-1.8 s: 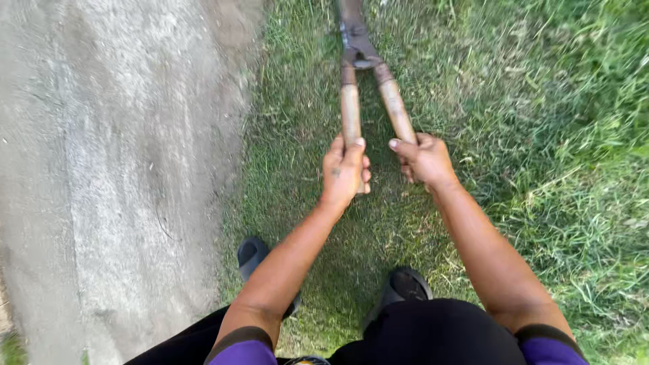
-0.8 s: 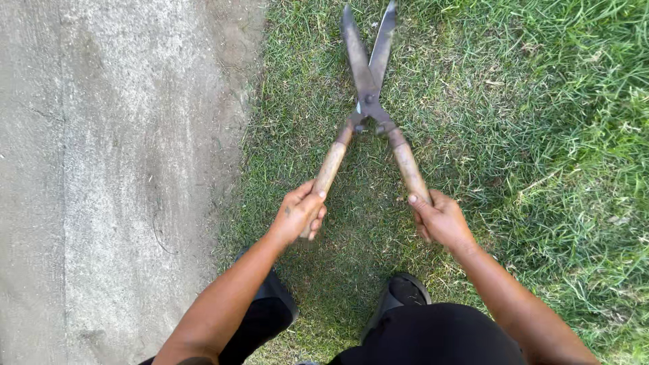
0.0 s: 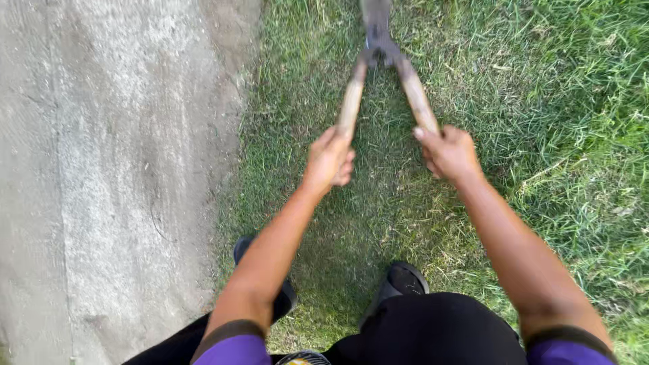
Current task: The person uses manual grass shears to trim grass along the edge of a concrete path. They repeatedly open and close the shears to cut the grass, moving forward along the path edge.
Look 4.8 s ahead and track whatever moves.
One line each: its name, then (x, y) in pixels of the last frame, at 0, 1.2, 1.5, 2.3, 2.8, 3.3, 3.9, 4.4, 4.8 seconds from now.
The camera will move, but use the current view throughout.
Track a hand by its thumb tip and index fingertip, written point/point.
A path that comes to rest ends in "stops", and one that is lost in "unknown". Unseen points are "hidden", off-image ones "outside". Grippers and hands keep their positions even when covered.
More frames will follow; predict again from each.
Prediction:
grass shears with wooden handles: (378, 39) (449, 109) (403, 111) (415, 44) (411, 23) (384, 43) (573, 136) (420, 119) (442, 103)
left hand: (346, 133)/(351, 126) (372, 220)/(375, 188) (354, 201)/(356, 177) (381, 150)/(374, 129) (368, 121)/(363, 102) (388, 151)/(384, 146) (477, 219)/(475, 177) (351, 214)/(354, 189) (401, 212)/(398, 188)
right hand: (418, 137)/(429, 151) (473, 231)/(480, 234) (431, 203)/(435, 214) (426, 149)/(432, 163) (443, 127)/(442, 135) (422, 149)/(428, 151) (468, 217)/(466, 226) (444, 234)/(448, 235) (443, 214)/(445, 225)

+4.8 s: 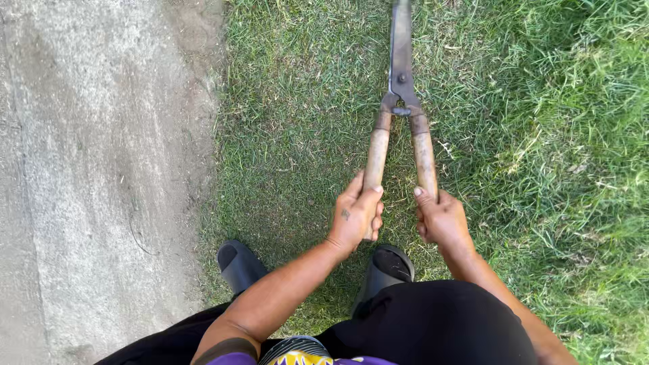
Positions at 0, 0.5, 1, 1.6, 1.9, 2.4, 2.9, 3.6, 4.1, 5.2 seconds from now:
grass shears with wooden handles: (402, 83) (391, 65) (405, 72) (428, 79) (430, 59) (434, 23) (458, 3) outside (466, 78) (453, 82)
left hand: (376, 192)/(371, 171) (363, 161)/(359, 142) (349, 167)/(349, 147) (355, 171)/(360, 148) (395, 170)/(393, 147) (385, 125)/(384, 107) (386, 98)/(389, 80) (423, 65)/(417, 44) (380, 173)/(382, 142) (411, 183)/(405, 188)
right hand: (416, 190)/(419, 201) (416, 161)/(421, 173) (438, 178)/(441, 183) (450, 186)/(456, 201) (427, 175)/(430, 189) (439, 135)/(439, 147) (483, 112)/(481, 119) (488, 81)/(480, 94) (466, 198)/(472, 200) (442, 195)/(442, 206)

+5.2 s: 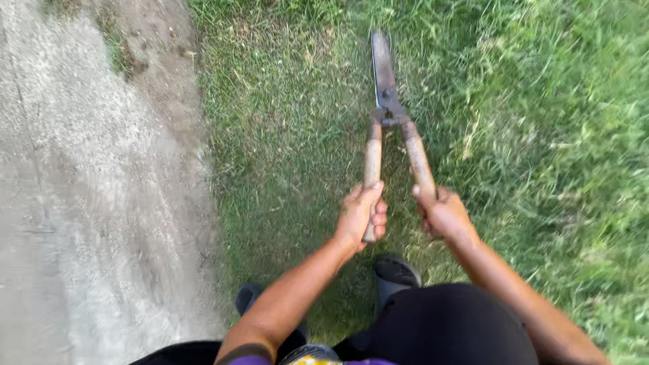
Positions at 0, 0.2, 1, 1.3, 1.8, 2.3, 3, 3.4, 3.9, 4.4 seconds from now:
grass shears with wooden handles: (387, 99) (383, 118) (377, 67) (375, 80) (376, 52) (382, 28) (348, 70) (321, 30) (299, 114) (287, 105)
left hand: (379, 191)/(377, 198) (358, 209)/(365, 204) (364, 152)/(364, 153) (347, 165)/(354, 159) (345, 131)/(351, 129) (351, 105)/(352, 106) (344, 143)/(337, 146) (291, 110)/(293, 115) (252, 176)/(260, 172) (236, 167)/(245, 163)
right hand: (413, 196)/(418, 206) (423, 210)/(428, 216) (401, 160)/(405, 170) (422, 165)/(424, 173) (426, 130)/(429, 139) (428, 108)/(426, 118) (357, 164)/(363, 169) (322, 140)/(330, 156) (273, 190)/(280, 199) (302, 186)/(303, 198)

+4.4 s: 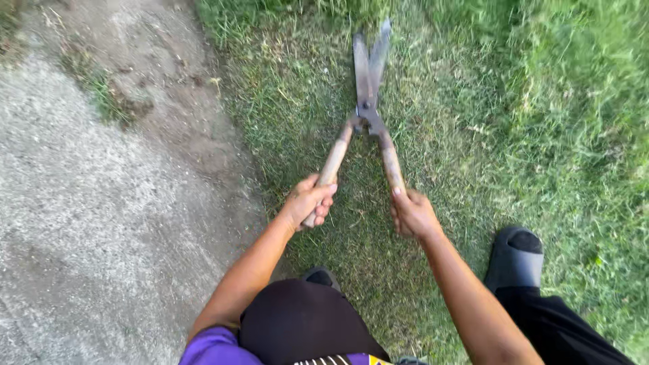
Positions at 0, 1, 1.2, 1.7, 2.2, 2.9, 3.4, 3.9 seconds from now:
grass shears with wooden handles: (367, 108) (381, 84) (376, 81) (387, 67) (395, 44) (353, 104) (369, 114) (372, 81)
left hand: (337, 187)/(338, 180) (366, 172)/(361, 172) (351, 164)/(352, 161) (370, 151)/(368, 151) (376, 124)/(373, 129) (328, 187)/(331, 183) (336, 201)/(341, 194) (354, 165)/(355, 167)
right hand: (395, 188)/(393, 201) (388, 171)/(389, 190) (400, 170)/(402, 188) (400, 158)/(401, 174) (406, 131)/(411, 149) (388, 186)/(394, 197) (386, 207)/(390, 214) (379, 168)/(386, 185)

